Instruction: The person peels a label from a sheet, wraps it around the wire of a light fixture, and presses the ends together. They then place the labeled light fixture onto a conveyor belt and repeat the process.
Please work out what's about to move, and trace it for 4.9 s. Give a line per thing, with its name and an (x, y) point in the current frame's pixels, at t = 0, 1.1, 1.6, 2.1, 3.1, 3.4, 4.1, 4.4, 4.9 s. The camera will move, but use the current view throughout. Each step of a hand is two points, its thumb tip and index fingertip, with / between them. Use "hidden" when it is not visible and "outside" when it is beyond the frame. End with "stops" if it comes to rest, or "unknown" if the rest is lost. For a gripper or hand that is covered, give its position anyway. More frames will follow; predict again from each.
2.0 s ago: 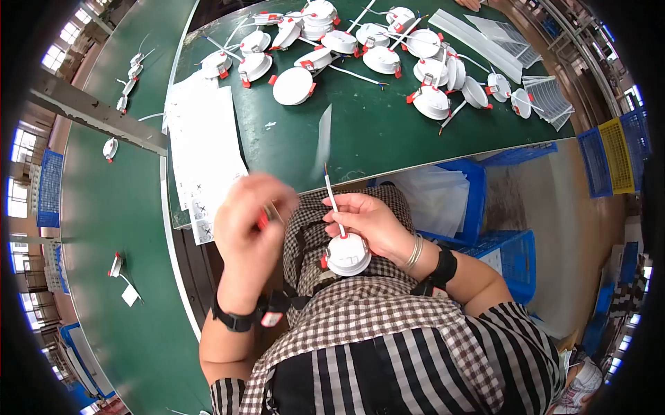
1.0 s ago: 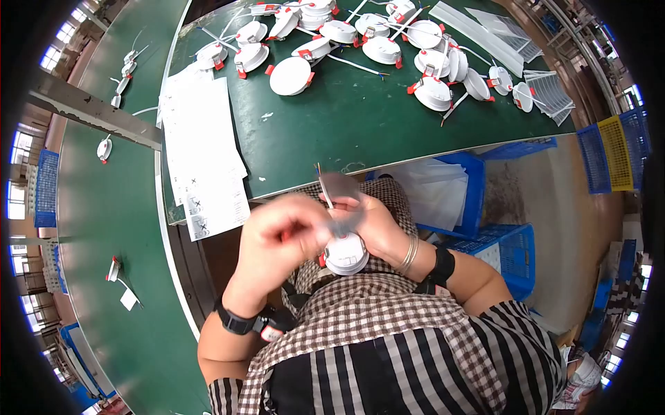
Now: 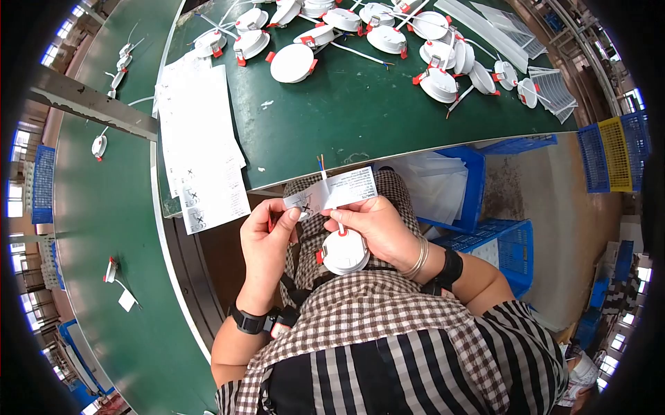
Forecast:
silver printed label: (330, 193) (333, 189) (333, 190) (332, 190) (317, 202) (317, 200) (379, 230) (342, 191) (334, 189)
small red-handled tool: (272, 220) (276, 218) (274, 218) (274, 218) (275, 223) (276, 219) (295, 279) (281, 218) (275, 215)
left hand: (296, 210)/(294, 208) (300, 204)/(297, 207) (299, 204)/(296, 207) (298, 203)/(294, 207) (301, 209)/(298, 210) (301, 206)/(299, 207) (342, 263)/(335, 255) (309, 204)/(306, 205) (300, 202)/(298, 201)
right hand: (334, 211)/(325, 206) (337, 210)/(328, 199) (337, 211)/(328, 204) (338, 208)/(328, 203) (345, 194)/(348, 175) (347, 198)/(342, 192) (337, 206)/(331, 194) (339, 212)/(332, 205) (337, 209)/(330, 202)

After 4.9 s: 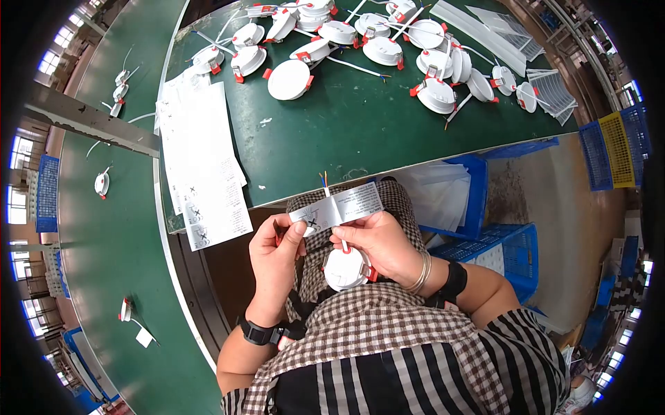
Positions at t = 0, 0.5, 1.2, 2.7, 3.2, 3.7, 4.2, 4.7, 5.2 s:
white round light fixture with red clips and wire: (346, 269) (344, 269) (343, 267) (333, 264) (329, 264) (330, 266) (332, 267) (335, 267) (341, 262)
silver printed label: (336, 210) (334, 209) (317, 218) (319, 210) (316, 208) (318, 207) (320, 209) (322, 209) (331, 203)
small red-handled tool: (279, 238) (279, 236) (280, 235) (285, 234) (281, 231) (282, 225) (283, 225) (285, 226) (266, 223)
left hand: (302, 224)/(300, 223) (301, 222)/(299, 221) (305, 224)/(301, 224) (304, 222)/(273, 186) (300, 220)/(271, 185) (301, 218)/(273, 183) (303, 217)/(275, 184) (305, 217)/(279, 185) (286, 209)/(283, 198)
right hand: (338, 229)/(331, 222) (340, 223)/(332, 223) (347, 213)/(340, 201) (336, 211)/(328, 207) (333, 210)/(325, 206) (335, 207)/(330, 205) (337, 209)/(332, 207) (339, 210)/(334, 208) (347, 202)/(342, 202)

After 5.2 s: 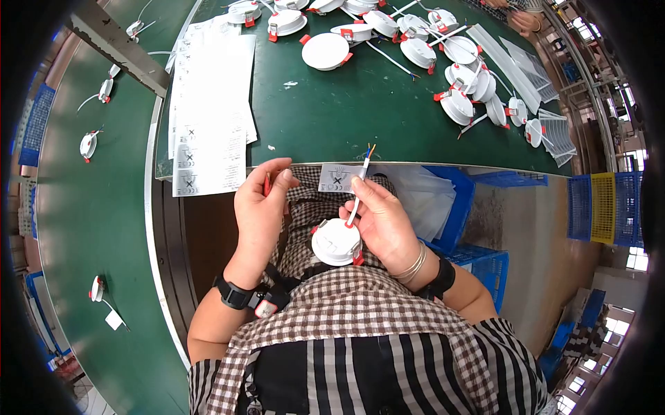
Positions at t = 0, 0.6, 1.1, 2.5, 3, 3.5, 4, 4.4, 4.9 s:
white round light fixture with red clips and wire: (337, 242) (339, 246) (339, 248) (399, 133) (384, 124) (382, 116) (379, 125) stops
silver printed label: (340, 178) (338, 182) (337, 184) (343, 154) (331, 150) (331, 143) (326, 154) stops
small red-handled tool: (267, 185) (300, 190) (298, 192) (309, 153) (291, 161) (254, 149) (286, 153) (283, 151) (279, 152)
long white label sheet: (213, 114) (213, 114) (213, 114) (213, 114) (213, 114) (212, 101) (217, 95) stops
left hand: (292, 174)/(291, 163) (331, 190)/(326, 187) (326, 190)/(323, 181) (337, 161)/(343, 150) (320, 159)/(297, 115) (276, 132)/(259, 109) (314, 151)/(314, 153) (303, 147)/(309, 152) (302, 149)/(307, 152)
right hand: (358, 180)/(349, 181) (357, 186)/(347, 184) (355, 192)/(345, 188) (364, 176)/(362, 175) (351, 166)/(344, 162) (353, 162)/(341, 154) (350, 171)/(340, 166) stops

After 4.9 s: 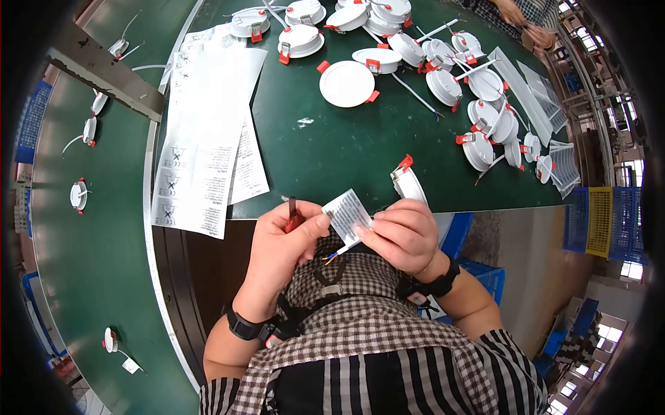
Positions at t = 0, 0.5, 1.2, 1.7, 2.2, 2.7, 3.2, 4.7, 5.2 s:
white round light fixture with red clips and wire: (408, 185) (411, 184) (387, 284) (377, 304) (379, 306) (378, 307) (378, 298) (381, 292) (457, 187)
silver printed label: (348, 216) (350, 215) (361, 202) (361, 236) (360, 241) (357, 248) (359, 227) (373, 219) (400, 264)
small red-handled tool: (293, 217) (297, 220) (317, 221) (330, 225) (343, 229) (338, 231) (299, 225) (309, 240) (306, 221)
left hand: (321, 215)/(325, 216) (326, 214)/(323, 220) (353, 224)/(343, 203) (347, 233)/(345, 239) (363, 246)/(358, 223) (354, 241)/(350, 237) (323, 218)/(320, 205) (326, 216)/(326, 228) (330, 214)/(336, 226)
right hand: (367, 232)/(365, 233) (377, 234)/(375, 229) (390, 214)/(387, 211) (382, 251)/(375, 239) (379, 257)/(372, 239) (372, 260)/(367, 253) (383, 242)/(373, 235) (395, 229)/(386, 227) (430, 265)/(434, 266)

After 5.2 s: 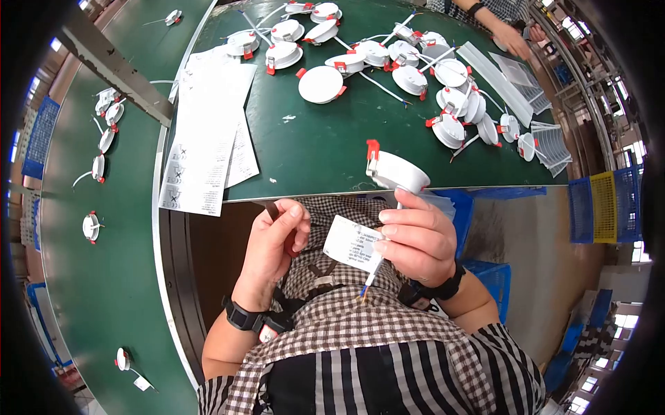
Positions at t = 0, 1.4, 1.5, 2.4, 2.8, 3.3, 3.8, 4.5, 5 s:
white round light fixture with red clips and wire: (398, 172) (389, 255) (384, 260) (422, 290) (435, 298) (416, 284) (402, 275) (437, 285) (434, 301)
silver printed label: (352, 244) (391, 177) (359, 194) (439, 250) (448, 274) (403, 242) (388, 237) (469, 217) (466, 247)
small red-handled tool: (275, 215) (305, 208) (308, 207) hidden hidden hidden hidden hidden (324, 212)
left hand: (295, 207)/(302, 218) (327, 210)/(327, 203) (333, 212)/(331, 196) (432, 254)/(426, 262) (444, 274)/(440, 287) (390, 243)/(382, 244) (373, 241)/(366, 243) (343, 205)/(345, 210) (349, 207)/(347, 213)
right hand: (382, 244)/(382, 244) (392, 189)/(384, 188) (381, 202)/(375, 201) (442, 260)/(436, 253) (447, 281)/(447, 271) (420, 255)/(415, 250) (403, 246)/(401, 246) (457, 225)/(452, 230) (447, 254)/(449, 261)

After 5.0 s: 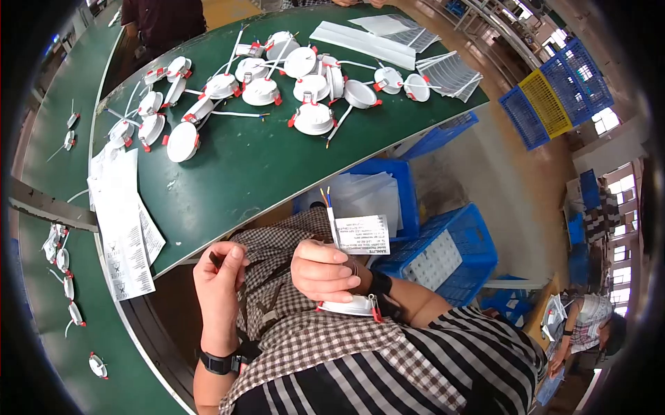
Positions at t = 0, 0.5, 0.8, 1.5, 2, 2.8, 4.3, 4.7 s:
white round light fixture with red clips and wire: (348, 305) (342, 316) (326, 298) (322, 299) (319, 311) (330, 309) (326, 313) (326, 314)
silver printed label: (362, 234) (320, 250) (288, 234) (290, 230) (280, 248) (269, 241) (284, 293) (280, 291)
small red-handled tool: (218, 261) (256, 273) (244, 264) hidden hidden hidden (257, 275) (249, 273)
left hand: (236, 248)/(241, 253) (290, 271)/(288, 257) (277, 256)/(270, 264) (240, 251)/(243, 248) (242, 245)/(247, 252) (242, 246)/(242, 247) (286, 269)/(279, 272) (278, 266)/(275, 271)
right hand: (342, 252)/(346, 259) (307, 271)/(318, 285) (298, 265)/(285, 292) (285, 267)/(281, 277) (280, 283)/(277, 291) (291, 274)/(270, 291) (300, 286)/(298, 285) (304, 295)/(302, 291)

